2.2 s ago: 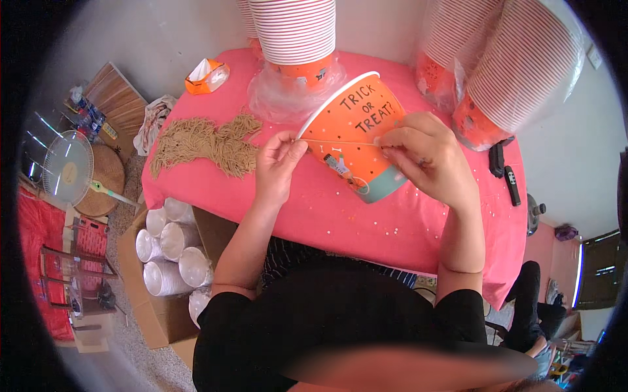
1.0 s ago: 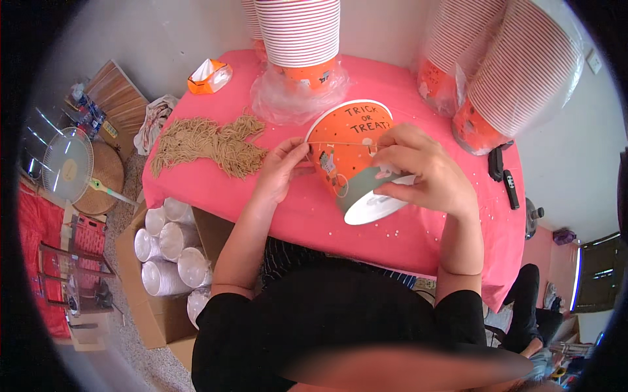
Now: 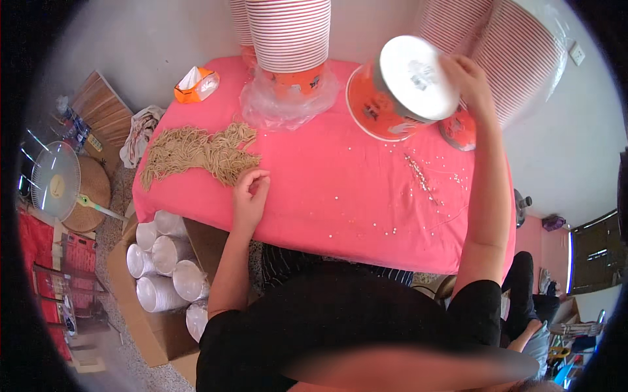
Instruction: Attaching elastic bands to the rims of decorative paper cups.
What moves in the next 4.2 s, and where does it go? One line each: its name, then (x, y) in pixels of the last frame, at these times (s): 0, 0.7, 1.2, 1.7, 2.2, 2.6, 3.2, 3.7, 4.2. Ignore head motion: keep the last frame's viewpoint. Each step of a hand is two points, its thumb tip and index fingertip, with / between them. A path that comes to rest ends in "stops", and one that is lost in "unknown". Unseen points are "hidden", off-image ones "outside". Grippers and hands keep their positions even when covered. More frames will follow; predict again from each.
orange Halloween paper cup: (397, 90) (383, 95) stops
tan elastic string: hidden hidden hidden hidden hidden (254, 153) (307, 181) (300, 160) (304, 166)
left hand: (266, 180)/(266, 175) (267, 181)/(266, 176) (270, 179)/(270, 174) (269, 178)/(268, 173) (240, 144)/(236, 143) (276, 157)/(273, 156) (327, 182)/(324, 179) (316, 159)/(313, 159) (321, 165)/(317, 163)
right hand: (443, 57)/(442, 63) (406, 74)/(409, 84) (416, 72)/(414, 84) (341, 168)/(342, 147) (334, 187)/(331, 169) (335, 187)/(332, 170) (337, 180)/(335, 178) (346, 102)/(344, 100) outside

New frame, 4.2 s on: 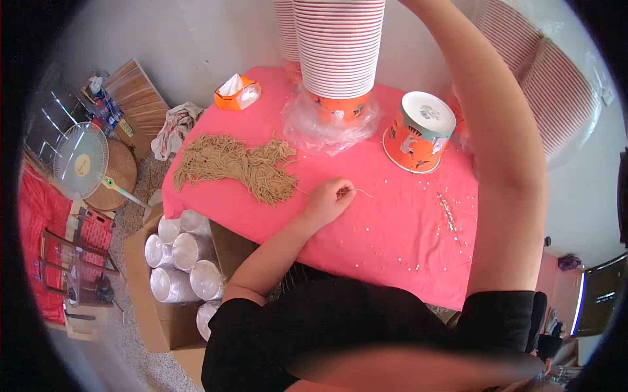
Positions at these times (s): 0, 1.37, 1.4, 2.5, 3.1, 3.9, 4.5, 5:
orange Halloween paper cup: hidden (436, 32) (437, 46) (398, 184) (396, 189) (397, 195) (402, 193) (402, 194)
tan elastic string: (339, 192) (319, 179) (320, 176) (344, 185) (358, 194) (358, 206) (360, 213) (363, 211)
left hand: (355, 193)/(351, 191) (338, 178)/(336, 177) (337, 174)/(336, 173) (341, 187)/(339, 188) (360, 195)/(353, 201) (367, 205)/(359, 210) (362, 217)/(358, 220) (363, 219)/(359, 218)
right hand: outside (541, 17)/(530, 8) (535, 33)/(524, 24) (435, 177)/(440, 170) (430, 190)/(436, 180) (430, 210)/(437, 202) (383, 214)/(374, 206) (380, 211)/(375, 209)

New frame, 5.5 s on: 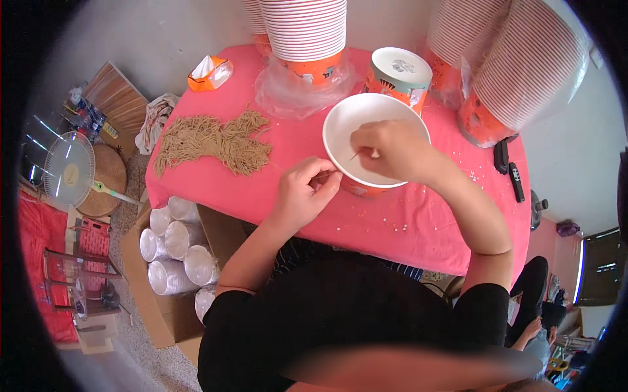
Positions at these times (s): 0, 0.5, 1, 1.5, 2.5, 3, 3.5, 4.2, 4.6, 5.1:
tan elastic string: (348, 161) (373, 143) (351, 152) (343, 155) (341, 153) (339, 154) (339, 156) (347, 160) (348, 166) (357, 188)
left hand: (337, 176)/(332, 172) (298, 164)/(301, 160) (298, 164)/(311, 152) (281, 143)/(291, 143) (332, 155)/(333, 153) (332, 156)/(335, 155) (332, 159)/(335, 157) (330, 168)/(333, 163) (335, 169)/(339, 163) (336, 169)/(336, 163)
right hand: (369, 159)/(364, 154) (500, 112)/(502, 110) (414, 140)/(410, 126) (391, 154)/(390, 152) (361, 135)/(356, 123) (353, 161)/(344, 149) (351, 164)/(348, 155) (358, 162)/(366, 155) (341, 162)/(353, 157) (338, 167)/(349, 161)

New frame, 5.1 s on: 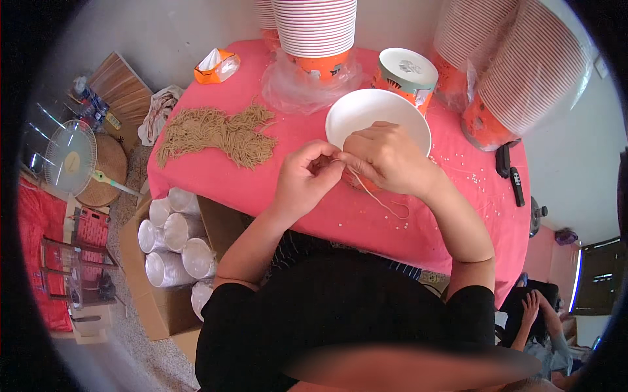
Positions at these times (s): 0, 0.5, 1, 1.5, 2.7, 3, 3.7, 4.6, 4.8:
orange Halloween paper cup: (378, 141) (378, 141) (378, 141) (378, 141) (378, 141) (378, 141) (381, 135) (385, 131) (388, 133)
tan elastic string: (361, 183) (359, 184) (355, 184) (357, 185) (352, 145) (358, 144) (358, 150) (374, 150) (393, 142)
left hand: (341, 164)/(341, 158) (341, 161)/(340, 157) (334, 156)/(336, 151) (332, 153)/(331, 151) (335, 156)/(336, 152) (337, 165)/(336, 163) (352, 156)/(350, 149) (341, 165)/(339, 158) (342, 165)/(340, 159)
right hand: (343, 162)/(354, 156) (344, 151)/(354, 159) (339, 150)/(354, 165) (345, 160)/(350, 153) (363, 153)/(365, 148) (371, 147)/(376, 145) (367, 166)/(371, 154) (401, 156)/(402, 141) (426, 133)/(428, 124)

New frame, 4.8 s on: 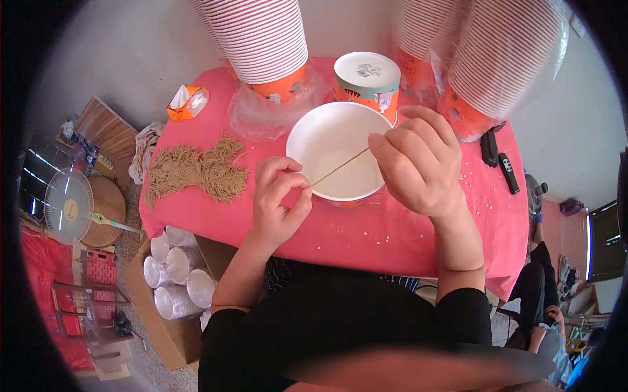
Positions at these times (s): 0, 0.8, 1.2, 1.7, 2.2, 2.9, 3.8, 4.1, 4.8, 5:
orange Halloween paper cup: (341, 153) (342, 149) (335, 162) (332, 164) (332, 164) (332, 164) (322, 149) (314, 142) stops
tan elastic string: (348, 162) (355, 156) (353, 130) (353, 148) (365, 120) (326, 174) (321, 143) (311, 138) stops
left hand: (306, 190)/(302, 185) (326, 196)/(327, 181) (283, 144)/(280, 132) (331, 187)/(343, 168) (292, 193)/(298, 187) (330, 187)/(331, 180) (303, 179)/(302, 172) (306, 177)/(307, 170) (317, 178)/(314, 171) (312, 178)/(312, 171)
right hand: (379, 147)/(373, 140) (381, 163)/(378, 141) (410, 143)/(405, 130) (399, 152)/(389, 150) (430, 94)/(419, 86) (346, 189)/(338, 181) (357, 156)/(358, 154) (339, 159)/(340, 155) unknown

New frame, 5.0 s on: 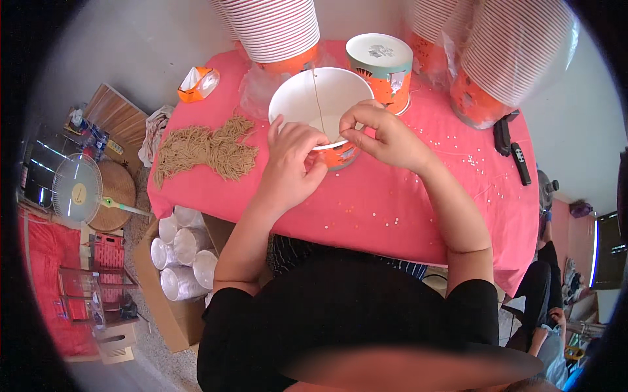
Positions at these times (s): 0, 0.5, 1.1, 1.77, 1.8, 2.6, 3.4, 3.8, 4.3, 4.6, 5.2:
orange Halloween paper cup: (324, 118) (332, 109) (341, 112) (349, 118) (349, 120) (347, 124) (339, 131) stops
tan elastic string: (320, 112) (326, 108) (336, 114) (345, 120) (347, 122) (335, 153) (331, 167) (336, 158) (326, 146) (327, 148) (335, 154)
left hand: (321, 155)/(322, 148) (321, 167)/(324, 161) (324, 181)/(330, 175) (319, 164)/(323, 155) (318, 162)/(322, 152) (284, 148)/(279, 147) (273, 139)/(272, 129) (331, 166)/(333, 157) (316, 154)/(322, 157) (319, 155)/(325, 157) (323, 164)/(328, 164)
right hand: (347, 137)/(348, 134) (355, 150)/(355, 145) (360, 169)/(361, 162) (355, 175)/(350, 167) (355, 174)/(349, 166) (357, 158)/(352, 150) (358, 150)/(342, 147) (348, 160)/(324, 143) (345, 158)/(333, 145) (339, 163)/(329, 151) (342, 162)/(343, 154)

